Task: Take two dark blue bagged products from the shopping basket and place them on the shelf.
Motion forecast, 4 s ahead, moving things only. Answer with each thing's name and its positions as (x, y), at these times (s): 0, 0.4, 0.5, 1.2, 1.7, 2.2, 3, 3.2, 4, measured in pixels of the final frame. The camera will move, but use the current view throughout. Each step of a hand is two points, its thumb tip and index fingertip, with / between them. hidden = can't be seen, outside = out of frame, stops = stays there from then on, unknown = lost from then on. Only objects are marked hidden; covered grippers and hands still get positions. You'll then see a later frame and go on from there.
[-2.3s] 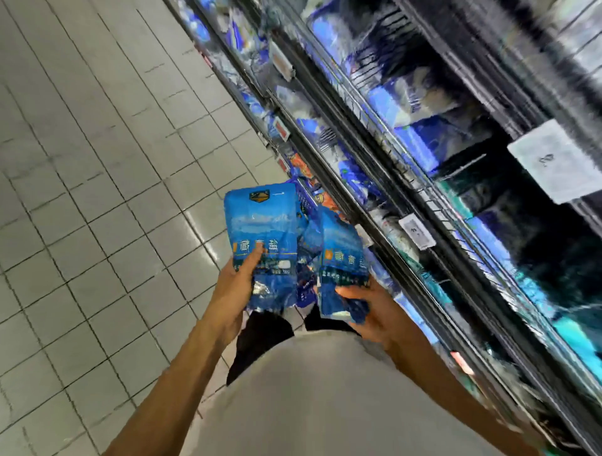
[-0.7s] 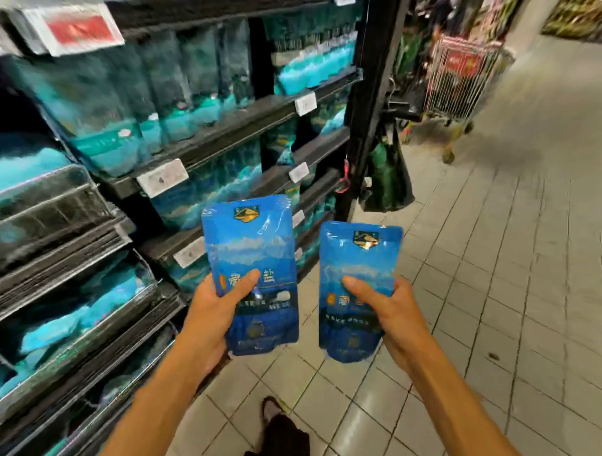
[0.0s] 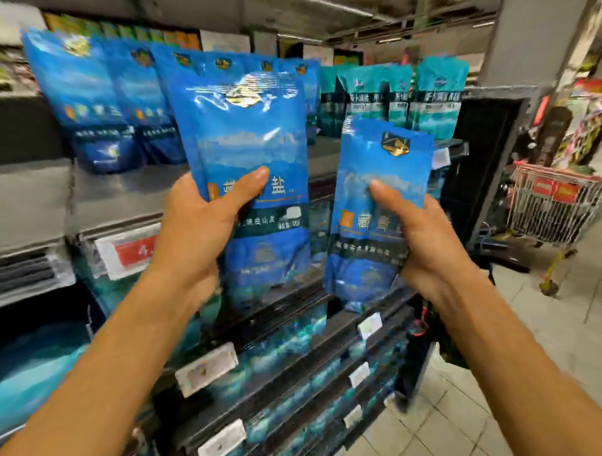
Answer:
dark blue salt pouch: (248, 183) (113, 65) (104, 79) (90, 110) (93, 109) (111, 102) hidden hidden hidden
dark blue salt pouch: (376, 214) (249, 77) (216, 74) (164, 108) (166, 109) (185, 89) hidden hidden hidden
left hand: (265, 176)/(261, 160) (138, 63)/(135, 50) (122, 77)/(116, 64) (116, 148)/(106, 137) (121, 149)/(97, 139) (91, 127)/(84, 129) outside outside unknown
right hand: (372, 190)/(363, 179) (240, 55)/(232, 53) (204, 55)/(197, 53) (172, 150)/(200, 137) (173, 147)/(199, 153) (183, 129)/(187, 130) outside outside outside

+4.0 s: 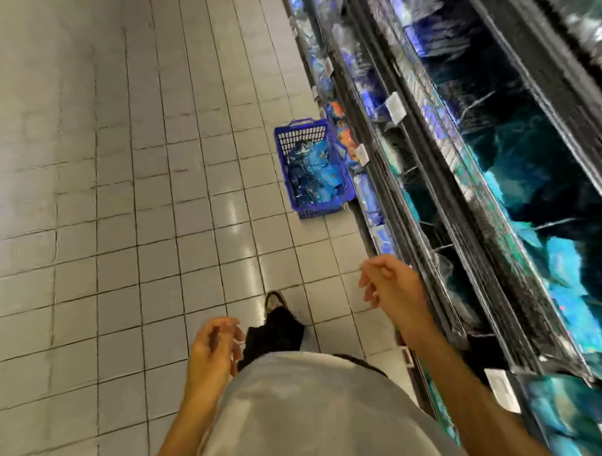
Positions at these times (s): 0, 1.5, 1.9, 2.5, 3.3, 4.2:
dark blue salt pouch: hidden (321, 166) (321, 166) (324, 179) (307, 129) (310, 21)
dark blue salt pouch: hidden (323, 191) (323, 191) (324, 199) (318, 152) (350, 58)
left hand: (229, 321)/(239, 324) (290, 137)/(293, 143) (306, 175)/(302, 179) (322, 191)/(318, 189) (303, 148)/(304, 138) (311, 36)/(311, 46)
right hand: (363, 267)/(360, 273) (327, 160)/(326, 157) (308, 191)/(314, 200) (312, 197)/(320, 207) (323, 137)/(316, 152) (347, 44)/(354, 53)

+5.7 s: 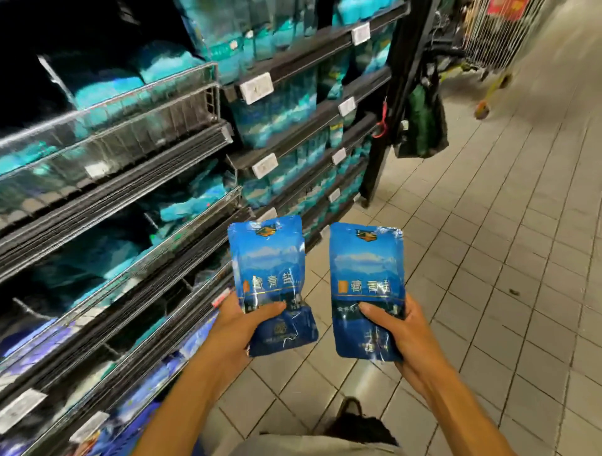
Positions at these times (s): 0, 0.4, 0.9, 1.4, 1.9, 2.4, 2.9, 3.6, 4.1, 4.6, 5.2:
dark blue salt pouch: (271, 284) (336, 202) (348, 64) outside outside outside outside outside outside outside hidden
dark blue salt pouch: (368, 291) (434, 198) (414, 64) outside outside outside outside outside outside outside hidden
left hand: (282, 310)/(273, 283) (348, 215)/(331, 205) (359, 78)/(345, 71) outside outside outside outside outside outside outside (302, 180)/(311, 174)
right hand: (361, 311)/(365, 286) (424, 213)/(424, 199) (409, 81)/(407, 74) outside outside outside outside outside outside outside (331, 134)/(336, 137)

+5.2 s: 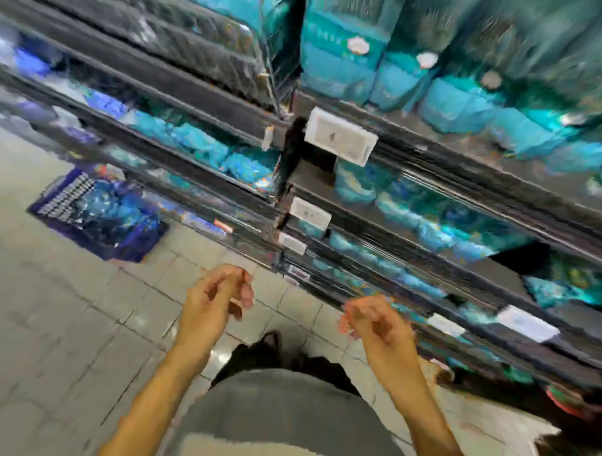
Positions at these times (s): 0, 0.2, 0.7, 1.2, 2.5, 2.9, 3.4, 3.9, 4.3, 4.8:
dark blue salt pouch: hidden hidden hidden hidden (117, 218) (117, 218) (117, 218) (120, 217) (71, 204) outside
dark blue salt pouch: hidden hidden hidden hidden (141, 227) (141, 227) (141, 227) (138, 227) (89, 204) (28, 177)
left hand: (235, 272)/(248, 285) (216, 304)/(232, 309) (95, 419)/(114, 412) outside outside (50, 216)/(55, 219) (122, 225)/(116, 225) (123, 228)/(122, 228) (83, 214)/(86, 212) outside/(10, 195)
right hand: (345, 306)/(342, 316) (322, 348)/(316, 353) (186, 297)/(185, 304) (94, 267)/(84, 267) (3, 166)/outside (95, 213)/(96, 217) (131, 228)/(145, 231) (131, 229)/(143, 230) (85, 198)/(93, 206) (17, 176)/(37, 180)

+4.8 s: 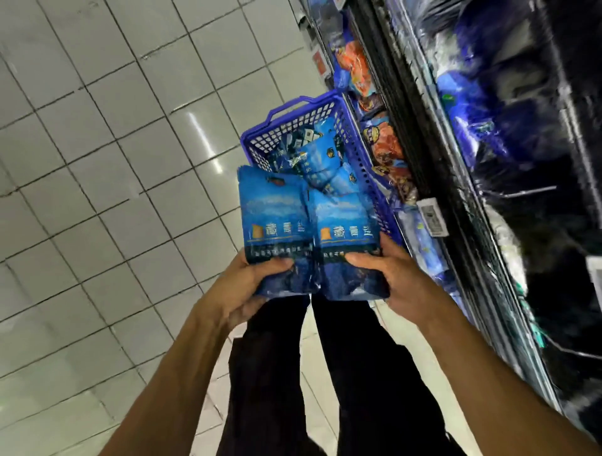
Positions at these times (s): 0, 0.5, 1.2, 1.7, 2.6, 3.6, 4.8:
dark blue salt pouch: (277, 231) outside hidden hidden hidden hidden hidden
dark blue salt pouch: (347, 244) (553, 437) hidden outside hidden hidden hidden
left hand: (292, 267)/(295, 249) outside unknown
right hand: (346, 260)/(341, 231) outside/(534, 383) unknown

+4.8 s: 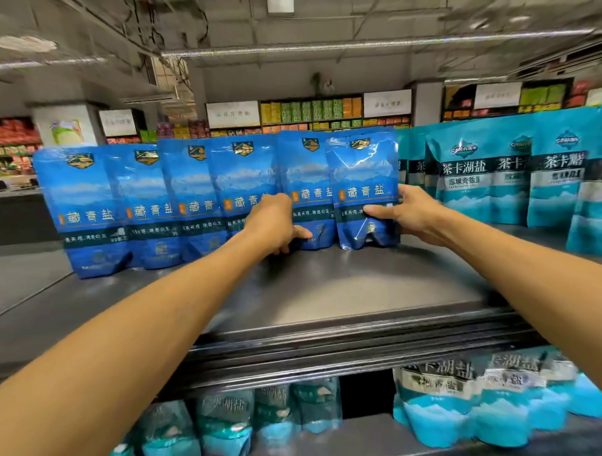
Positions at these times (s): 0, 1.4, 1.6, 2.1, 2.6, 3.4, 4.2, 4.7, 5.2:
left hand: (309, 232)/(284, 237) (264, 216)/(261, 240) (118, 330)/(133, 355) outside unknown
right hand: (362, 211)/(362, 202) (325, 234)/(326, 244) (248, 372)/(255, 375) outside outside unknown

